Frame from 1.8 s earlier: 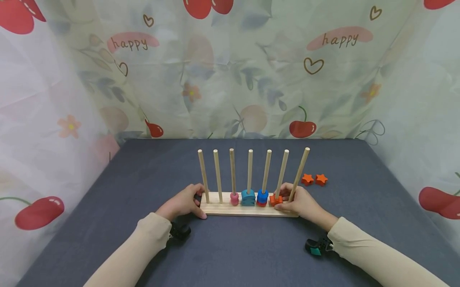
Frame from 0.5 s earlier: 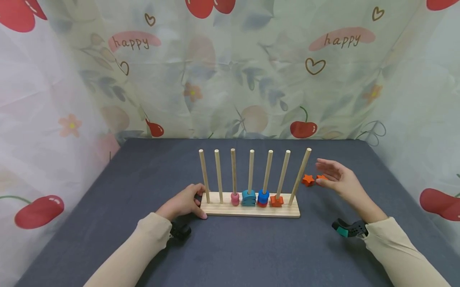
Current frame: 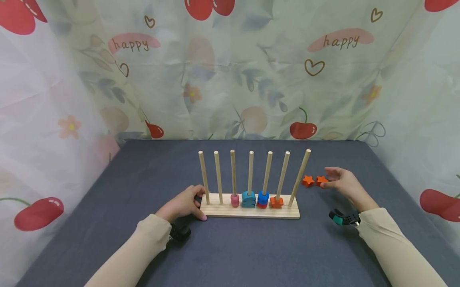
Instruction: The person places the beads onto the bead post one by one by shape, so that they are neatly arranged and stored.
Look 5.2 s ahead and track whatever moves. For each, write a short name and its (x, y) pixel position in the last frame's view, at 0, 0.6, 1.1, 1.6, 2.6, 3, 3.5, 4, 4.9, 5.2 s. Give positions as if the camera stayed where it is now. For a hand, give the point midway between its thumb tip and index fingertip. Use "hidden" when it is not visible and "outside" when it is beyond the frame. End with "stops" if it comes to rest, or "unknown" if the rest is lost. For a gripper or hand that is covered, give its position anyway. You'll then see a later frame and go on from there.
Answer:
orange star bead: (321, 181) (322, 181) (326, 173) (326, 159) (316, 133) (293, 143) (288, 149) (287, 155) (282, 180) (279, 189)
right hand: (318, 174) (317, 179) (320, 172) (317, 154) (315, 131) (293, 139) (287, 146) (286, 152) (280, 179) (278, 188)

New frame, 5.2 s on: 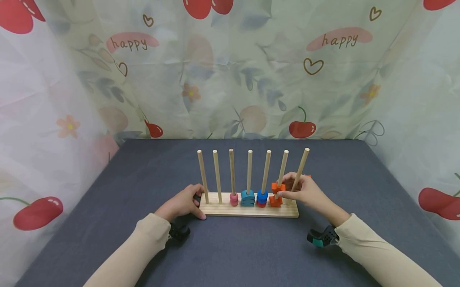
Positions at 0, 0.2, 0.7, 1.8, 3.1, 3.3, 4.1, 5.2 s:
orange star bead: (307, 180) (307, 180) (307, 180) (307, 180) (307, 179) (306, 179) (312, 156) (319, 136)
right hand: (277, 187) (275, 191) (275, 196) (277, 192) (302, 176) (302, 178) (307, 152) (315, 138)

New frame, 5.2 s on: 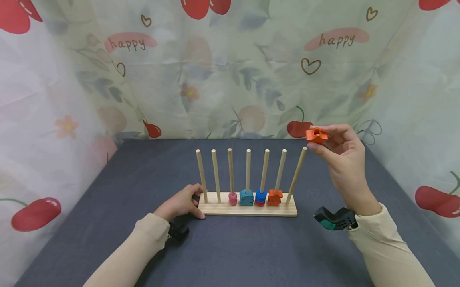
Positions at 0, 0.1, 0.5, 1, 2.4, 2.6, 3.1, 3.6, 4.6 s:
orange star bead: (316, 136) (314, 136) (302, 135) (288, 144) (280, 172) (279, 178) (277, 186) stops
right hand: (312, 137) (310, 136) (296, 137) (284, 144) (277, 172) (276, 178) (274, 186) (274, 188) (273, 192)

